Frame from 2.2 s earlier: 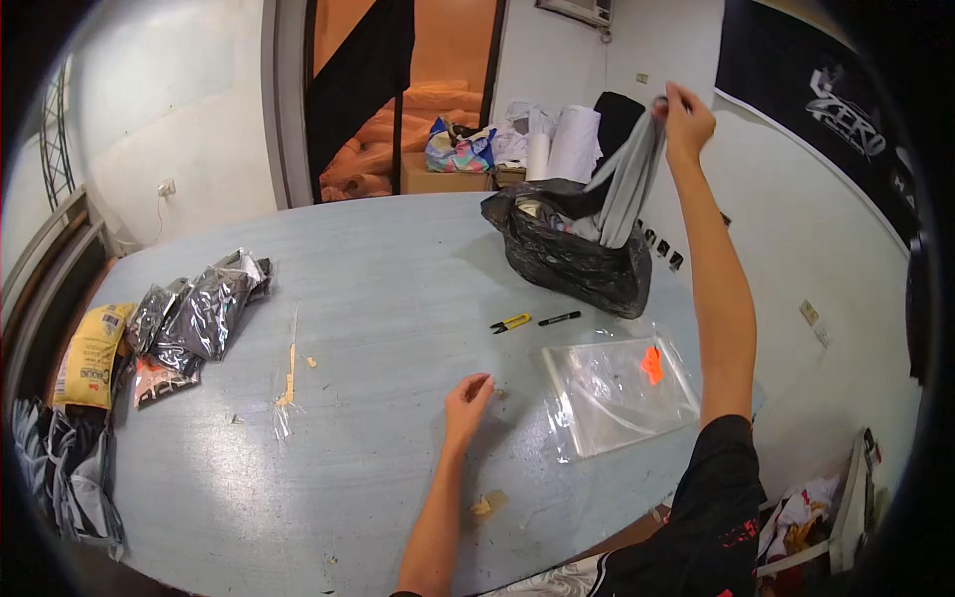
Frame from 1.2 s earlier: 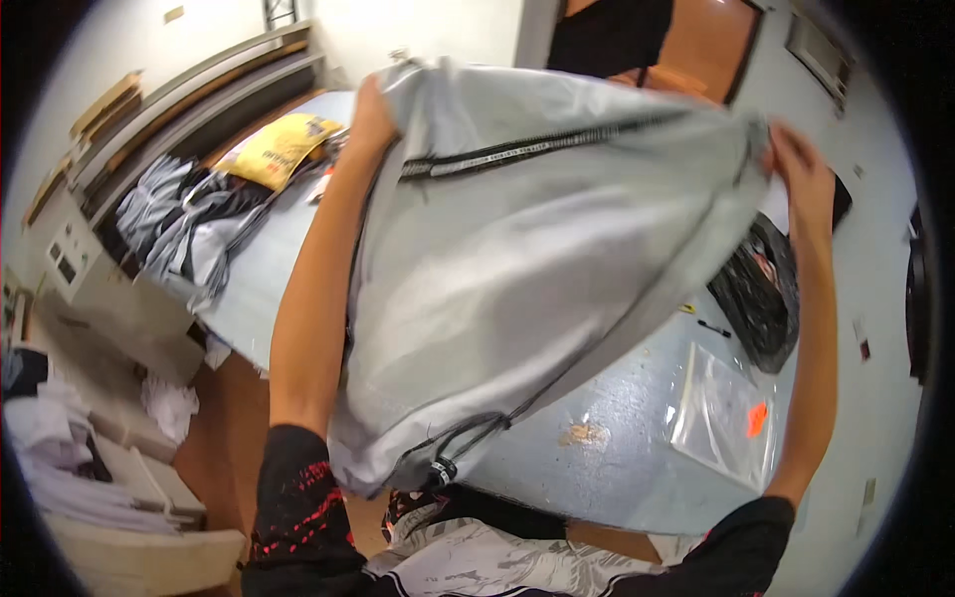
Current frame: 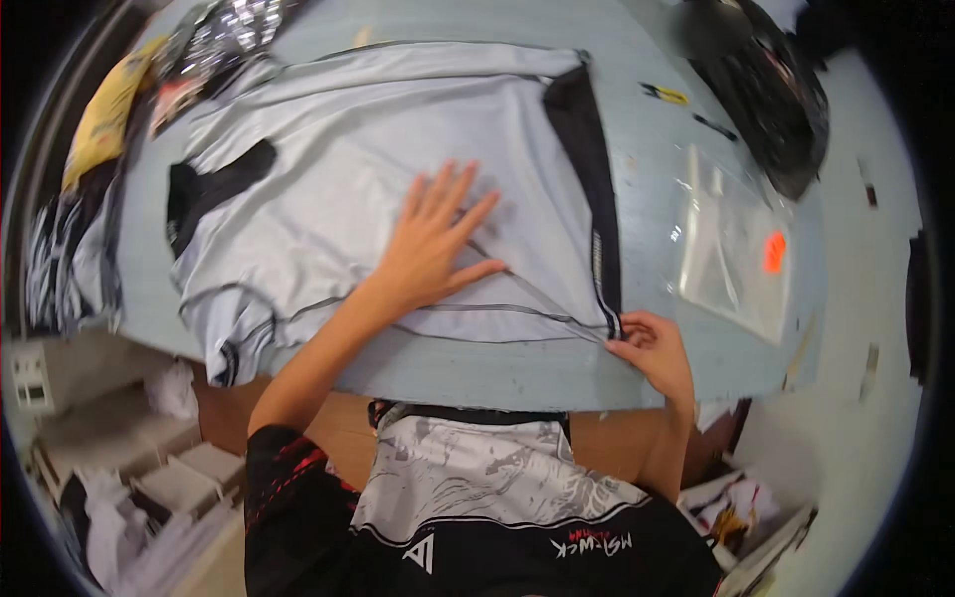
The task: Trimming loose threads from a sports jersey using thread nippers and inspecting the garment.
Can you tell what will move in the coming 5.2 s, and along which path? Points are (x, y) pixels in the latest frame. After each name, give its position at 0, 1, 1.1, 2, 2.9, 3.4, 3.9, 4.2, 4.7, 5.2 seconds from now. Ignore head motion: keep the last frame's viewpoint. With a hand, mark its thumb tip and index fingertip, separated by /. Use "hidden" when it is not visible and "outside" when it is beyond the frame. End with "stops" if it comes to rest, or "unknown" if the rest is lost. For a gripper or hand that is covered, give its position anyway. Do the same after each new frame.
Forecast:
grey inside-out jersey with black trim: (395, 187) (449, 224) (443, 227) (433, 218) (432, 192) (433, 185) (408, 190) (403, 182) (361, 164) (377, 130)
yellow thread nippers: (664, 94) (664, 94) (664, 94) (664, 94) (664, 94) (664, 94) (659, 93) (670, 90) (666, 64) (722, 82)
left hand: (503, 267)/(501, 196) (556, 367)/(567, 331) (560, 369)/(574, 344) (579, 427)/(572, 410) (586, 139)/(585, 123) (584, 142)/(583, 134) (587, 133)/(583, 131) (591, 118)/(586, 121) (586, 53)/(578, 52) (607, 66)/(600, 74)
right hand: (612, 346)/(617, 326) (602, 372)/(611, 345) (596, 367)/(605, 345) (618, 131)/(634, 106) (620, 155)/(628, 123) (611, 151)/(612, 130) (673, 107)/(666, 92) (681, 106)/(679, 92) (669, 72)/(650, 54) (667, 68)/(667, 83)

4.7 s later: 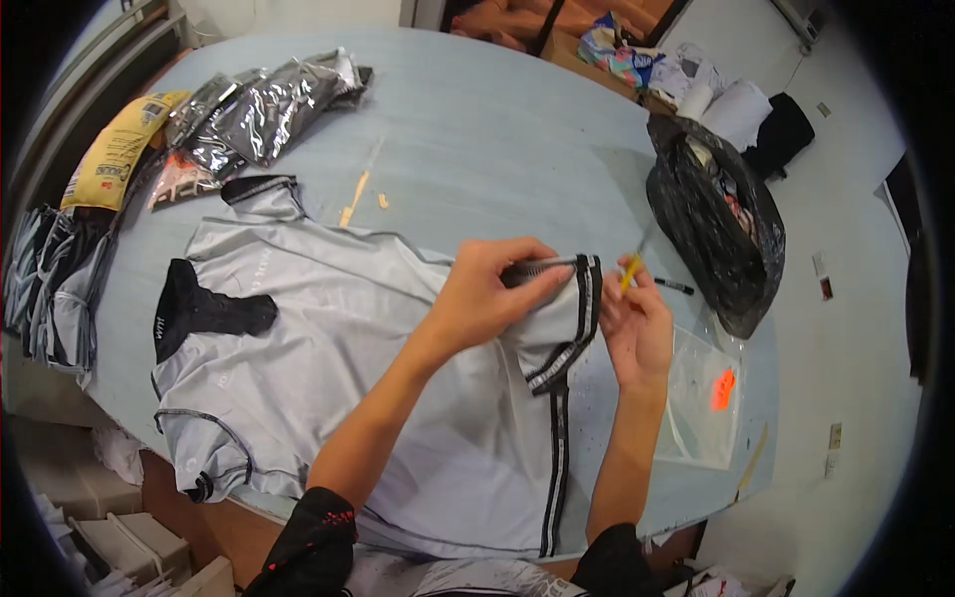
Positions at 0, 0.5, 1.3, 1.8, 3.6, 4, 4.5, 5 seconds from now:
grey inside-out jersey with black trim: (351, 366) (374, 362) (376, 365) (373, 369) (399, 377) (396, 377) (371, 379) (374, 378)
yellow thread nippers: (633, 269) (680, 308) (692, 337) (659, 349) (731, 374) (741, 382) (719, 358) (672, 386)
left hand: (562, 275)/(555, 269) (579, 304)/(572, 306) (579, 283)/(589, 295) (591, 277)/(594, 281) (617, 325)/(613, 328) (619, 324)/(612, 327) (600, 297)/(605, 311) (601, 321)/(605, 330)
right hand: (634, 278)/(619, 257) (632, 299)/(630, 311) (718, 338)/(641, 299) (674, 353)/(645, 331) (672, 359)/(676, 347) (687, 373)/(688, 356) (746, 388)/(683, 303) (629, 379)/(685, 325)

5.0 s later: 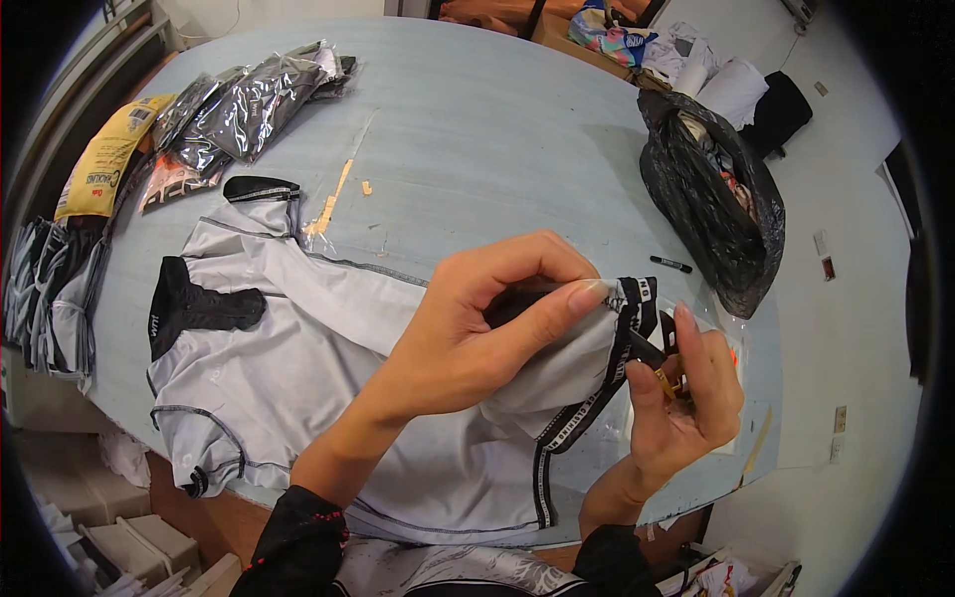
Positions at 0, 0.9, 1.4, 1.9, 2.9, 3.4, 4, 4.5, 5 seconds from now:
yellow thread nippers: (660, 369) (701, 345) (648, 342) (648, 316) (626, 308) (640, 332) (634, 329) (651, 323) (662, 327)
left hand: (575, 298)/(582, 308) (585, 303)/(589, 310) (587, 306)/(597, 309) (564, 296)/(575, 311) (578, 317)/(579, 288) (584, 317)/(584, 292) (585, 316)/(585, 291) (582, 329)/(584, 297) (580, 331)/(588, 284)
right hand: (612, 362)/(672, 301) (665, 336)/(707, 294) (592, 324)/(624, 296) (604, 312)/(606, 296) (627, 306)/(622, 255) (604, 349)/(635, 284) (615, 345)/(635, 290) (632, 340)/(615, 283) (586, 335)/(632, 318)

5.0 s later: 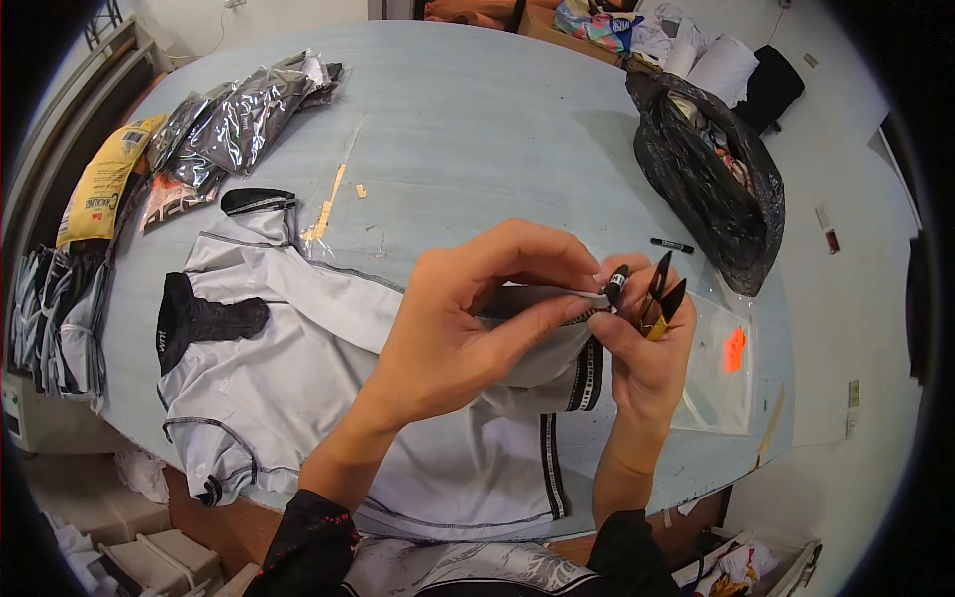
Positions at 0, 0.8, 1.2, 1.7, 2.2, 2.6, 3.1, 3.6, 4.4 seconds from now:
grey inside-out jersey with black trim: (334, 376) (349, 381) (362, 380) (348, 372) (360, 380) (361, 379) (340, 372) (356, 370) (347, 365)
yellow thread nippers: (658, 304) (655, 410) (672, 311) (632, 286) (625, 289) (644, 286) (669, 284) (675, 295) (660, 329)
left hand: (572, 313)/(575, 264) (584, 319)/(596, 292) (605, 337)/(598, 311) (550, 294)/(572, 258) (577, 291)/(561, 262) (561, 282)/(558, 250) (564, 281)/(573, 273) (578, 311)/(569, 268) (577, 309)/(564, 268)
right hand: (581, 318)/(628, 298) (618, 338)/(636, 372) (624, 276)/(645, 281) (573, 304)/(586, 259) (594, 278)/(593, 267) (610, 278)/(605, 277) (637, 280)/(624, 278) (682, 306)/(653, 266) (600, 353)/(655, 279)

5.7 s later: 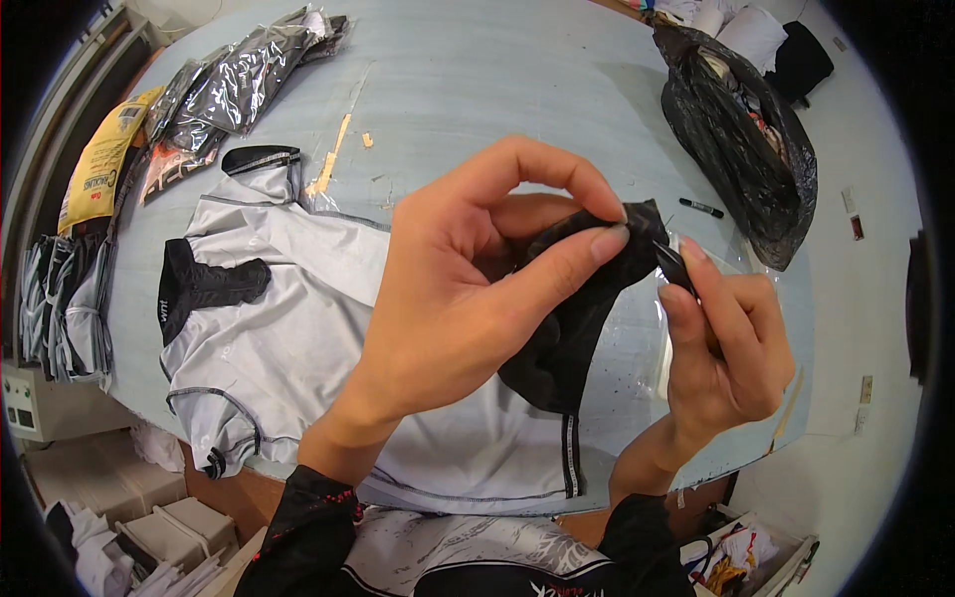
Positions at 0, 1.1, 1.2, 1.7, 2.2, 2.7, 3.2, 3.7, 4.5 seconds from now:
grey inside-out jersey with black trim: (325, 331) (333, 333) (332, 329) (338, 345) (433, 377) (439, 373) (423, 388) (400, 385) (312, 387)
yellow thread nippers: (680, 279) (675, 278) (686, 284) (706, 276) (717, 343) (605, 472) (603, 497) (582, 510) (712, 404)
left hand: (609, 251)/(593, 199) (601, 265)/(591, 219) (606, 265)/(597, 219) (607, 273)/(601, 226) (539, 176)/(512, 135) (564, 462)/(586, 444) (513, 471)/(523, 471) (511, 471)/(495, 467) (282, 476)/(250, 465)
right hand: (645, 295)/(694, 242) (636, 302)/(679, 242) (652, 302)/(692, 242) (684, 311)/(672, 208) (695, 326)/(667, 343) (573, 494)/(587, 476) (576, 463)/(596, 467) (547, 478)/(576, 472) (683, 388)/(693, 374)

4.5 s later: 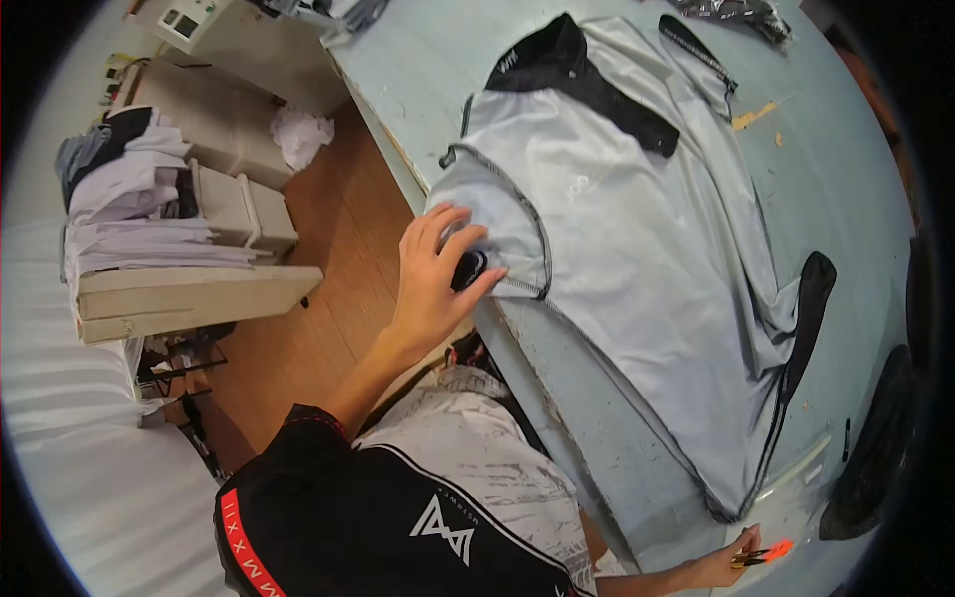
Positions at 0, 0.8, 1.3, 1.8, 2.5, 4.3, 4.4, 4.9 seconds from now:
grey inside-out jersey with black trim: (634, 246) (612, 240) (615, 246) (612, 255) (610, 253) (614, 260) (615, 263) (619, 268)
yellow thread nippers: (751, 558) (639, 376) (616, 360) (545, 347) (553, 333) (553, 346) (554, 344) (561, 347)
left hand: (494, 272)/(483, 232) (530, 293)/(531, 277) (526, 294)/(529, 284) (513, 305)/(518, 298) (510, 309)/(512, 300) (492, 342)/(490, 338) stops
right hand: (756, 529)/(763, 528) (611, 355)/(624, 344) (600, 344)/(595, 338) (566, 324)/(521, 345) (576, 311)/(524, 327) (567, 323)/(527, 339) (569, 319)/(528, 338) (576, 325)/(534, 339)

